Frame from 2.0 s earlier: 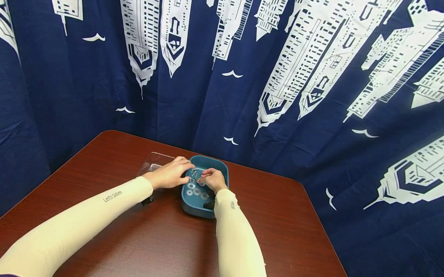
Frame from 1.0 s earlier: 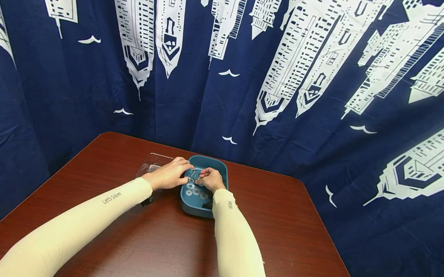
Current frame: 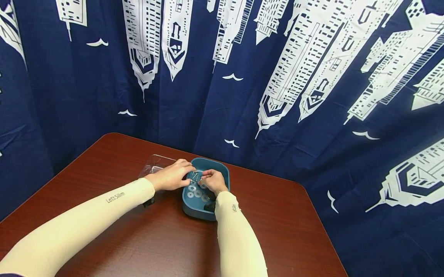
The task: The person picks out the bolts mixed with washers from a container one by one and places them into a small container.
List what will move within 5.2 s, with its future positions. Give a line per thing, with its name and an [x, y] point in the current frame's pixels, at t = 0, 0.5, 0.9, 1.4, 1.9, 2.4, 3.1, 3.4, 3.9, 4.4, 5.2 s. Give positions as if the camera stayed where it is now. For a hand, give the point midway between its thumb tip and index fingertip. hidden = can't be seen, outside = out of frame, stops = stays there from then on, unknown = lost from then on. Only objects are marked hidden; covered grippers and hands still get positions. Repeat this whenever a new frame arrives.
small silver bolt: [200, 182] [201, 177] [201, 174] [201, 168] [198, 164] [193, 162] [185, 161] [183, 161] [179, 161] [176, 161] [172, 161]
left hand: [197, 176] [198, 176] [198, 175] [197, 173] [190, 168] [180, 165] [167, 162] [163, 162] [157, 162] [155, 164] [156, 166]
right hand: [205, 178] [206, 175] [206, 171] [206, 165] [203, 161] [198, 159] [191, 158] [188, 158] [183, 158] [180, 158] [177, 159]

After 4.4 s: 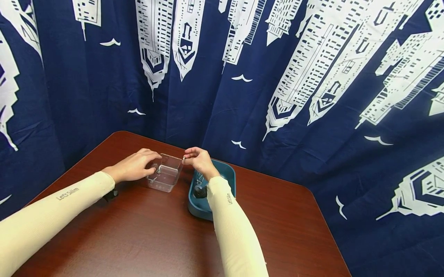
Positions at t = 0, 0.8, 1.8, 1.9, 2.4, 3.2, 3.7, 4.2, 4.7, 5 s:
small silver bolt: [183, 161] [180, 161] [173, 172] [173, 172] [173, 172] [173, 172] hidden hidden hidden hidden
left hand: [163, 163] [163, 165] [164, 165] [163, 165] [165, 165] [179, 165] [188, 167] [196, 169] [202, 173] [204, 174]
right hand: [188, 158] [184, 158] [187, 157] [189, 157] [196, 158] [206, 162] [211, 164] [212, 166] stops

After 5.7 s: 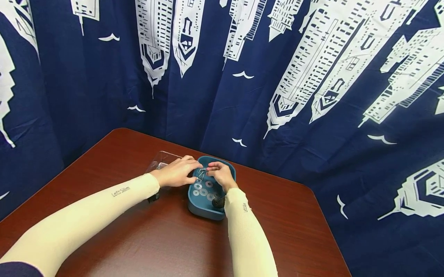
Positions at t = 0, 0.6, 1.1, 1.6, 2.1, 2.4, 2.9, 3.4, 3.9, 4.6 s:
small silver bolt: hidden hidden hidden hidden hidden hidden [204, 177] [204, 177] [204, 174] [206, 167]

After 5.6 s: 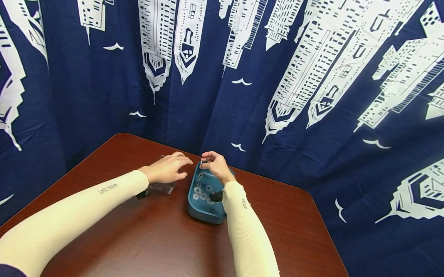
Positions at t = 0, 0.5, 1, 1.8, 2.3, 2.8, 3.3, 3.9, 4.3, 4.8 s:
small silver bolt: [201, 164] [195, 162] [187, 162] [181, 163] [179, 163] [177, 163] [171, 172] [171, 172] [171, 172] hidden
left hand: [194, 169] [186, 166] [177, 164] [166, 163] [164, 165] [165, 166] [165, 167] [167, 165] [175, 166] [184, 168]
right hand: [206, 162] [199, 160] [192, 160] [185, 161] [183, 161] [181, 162] [185, 161] [195, 161] [200, 162] [206, 165]

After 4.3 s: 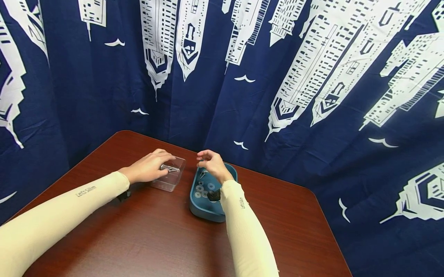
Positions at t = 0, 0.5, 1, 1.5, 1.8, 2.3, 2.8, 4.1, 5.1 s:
left hand: [177, 164] [186, 166] [199, 168] [205, 172] stops
right hand: [202, 161] [208, 163] [211, 167] [213, 170] [213, 173] [211, 176] [209, 180] [204, 180] [204, 182]

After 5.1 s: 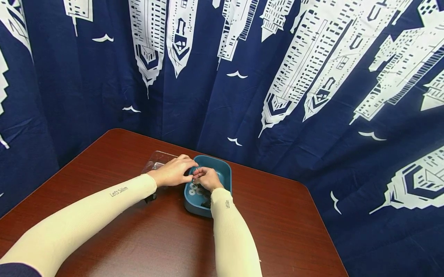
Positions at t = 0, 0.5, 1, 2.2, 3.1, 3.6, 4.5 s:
small silver bolt: [193, 180] [194, 180] [193, 179] [198, 168] [188, 160] [180, 159] [172, 158]
left hand: [200, 172] [201, 172] [201, 172] [195, 166] [176, 160] [165, 159] [160, 163]
right hand: [198, 179] [200, 180] [200, 179] [204, 163] [191, 157] [184, 156] [176, 155]

